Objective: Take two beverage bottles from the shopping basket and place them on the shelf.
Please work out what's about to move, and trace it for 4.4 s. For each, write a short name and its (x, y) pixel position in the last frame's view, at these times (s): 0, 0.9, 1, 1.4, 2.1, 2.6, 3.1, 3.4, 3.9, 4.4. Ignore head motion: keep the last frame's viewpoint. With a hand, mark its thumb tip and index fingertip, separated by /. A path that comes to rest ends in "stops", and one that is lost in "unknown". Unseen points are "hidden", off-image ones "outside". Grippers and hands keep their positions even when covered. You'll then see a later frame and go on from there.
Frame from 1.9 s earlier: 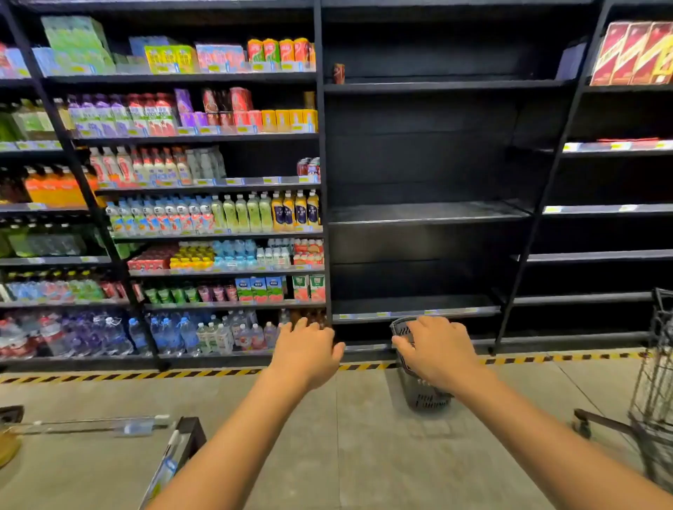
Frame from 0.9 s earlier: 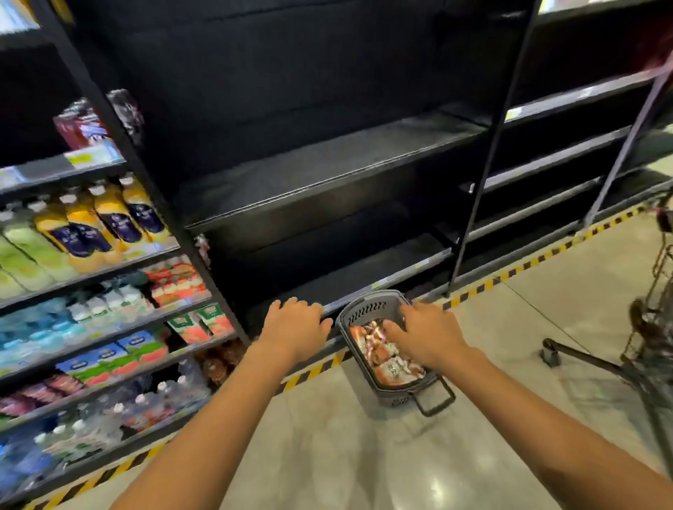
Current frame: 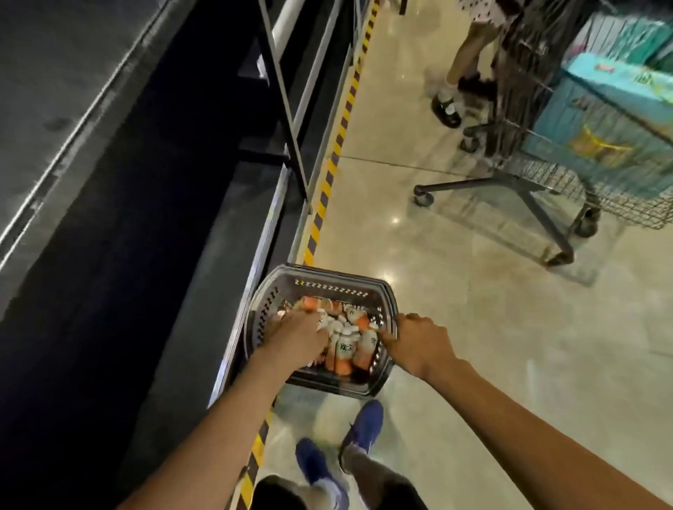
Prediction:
white and orange Tanbing coffee bottle: hidden (323, 327) (322, 327) (306, 302) hidden hidden hidden hidden hidden hidden
white and orange Tanbing coffee bottle: hidden (340, 342) (335, 343) (344, 305) hidden hidden hidden hidden hidden hidden
left hand: (326, 326)/(322, 321) (334, 321)/(318, 322) (332, 321)/(319, 323) (320, 297)/(309, 291) unknown
right hand: (380, 327)/(394, 325) (333, 342)/(349, 336) (328, 339)/(345, 333) (338, 296)/(348, 292) unknown

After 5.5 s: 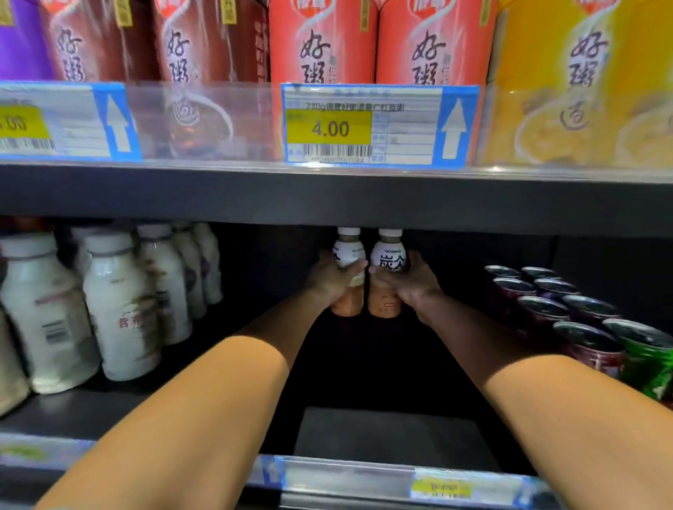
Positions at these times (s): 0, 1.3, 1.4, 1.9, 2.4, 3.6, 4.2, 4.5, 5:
left hand: (367, 260)/(338, 257) outside unknown
right hand: (369, 268)/(394, 258) outside unknown

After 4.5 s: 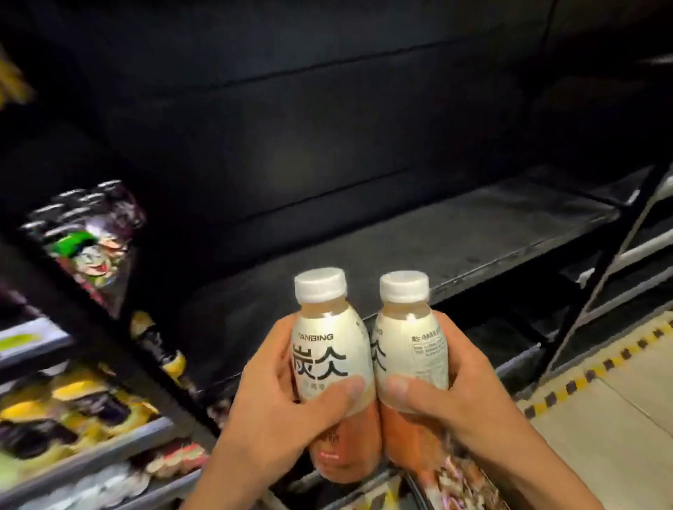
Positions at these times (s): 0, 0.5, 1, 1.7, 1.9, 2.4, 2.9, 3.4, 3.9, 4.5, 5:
white and orange Tanbing coffee bottle: (334, 376) outside outside outside outside outside outside outside stops
white and orange Tanbing coffee bottle: (411, 371) outside outside outside outside outside outside outside outside stops
left hand: (368, 403)/(338, 328) outside outside outside outside outside outside outside outside (361, 506)/(362, 480) (494, 447)/(472, 442)
right hand: (389, 389)/(394, 324) outside outside outside outside outside outside outside outside outside outside

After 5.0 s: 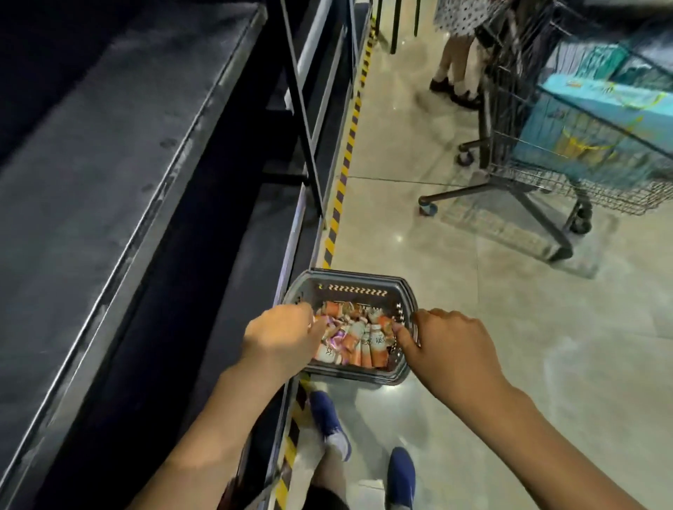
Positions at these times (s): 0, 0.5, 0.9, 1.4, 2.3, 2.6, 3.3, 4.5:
white and orange Tanbing coffee bottle: (326, 354) (321, 350) (319, 349) (320, 350) (302, 203) (111, 206) hidden hidden
white and orange Tanbing coffee bottle: (379, 346) (379, 346) (376, 339) (376, 343) (363, 196) (242, 142) hidden hidden
left hand: (324, 313)/(309, 325) (334, 320)/(332, 320) (333, 353)/(331, 342) (329, 359)/(328, 348) (321, 195)/(301, 191) (168, 208)/(118, 168) unknown
right hand: (394, 318)/(410, 321) (373, 323)/(382, 326) (367, 345)/(386, 336) (366, 341)/(382, 337) (344, 198)/(356, 185) (226, 180)/(209, 121) unknown

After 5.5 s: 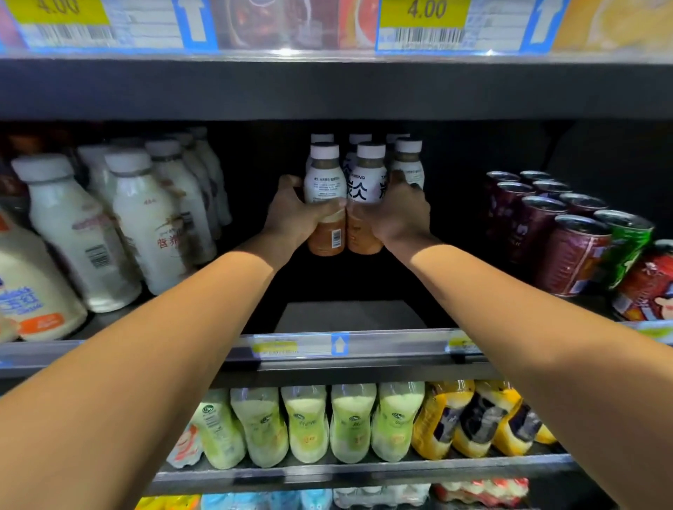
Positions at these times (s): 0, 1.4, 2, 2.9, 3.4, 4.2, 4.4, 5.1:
left hand: (346, 201)/(307, 183) (340, 189)/(315, 181) (371, 221)/(351, 236) outside outside outside outside outside
right hand: (347, 201)/(381, 182) (353, 196)/(378, 162) (403, 223)/(419, 233) unknown

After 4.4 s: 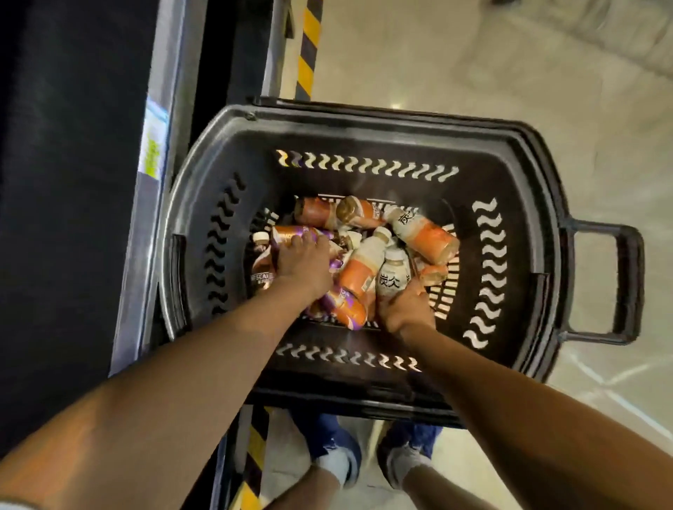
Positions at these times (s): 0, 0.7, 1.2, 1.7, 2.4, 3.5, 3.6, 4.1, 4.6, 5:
left hand: (331, 271)/(320, 237) (348, 272)/(330, 237) unknown
right hand: (381, 296)/(413, 284) (375, 284)/(411, 271) unknown

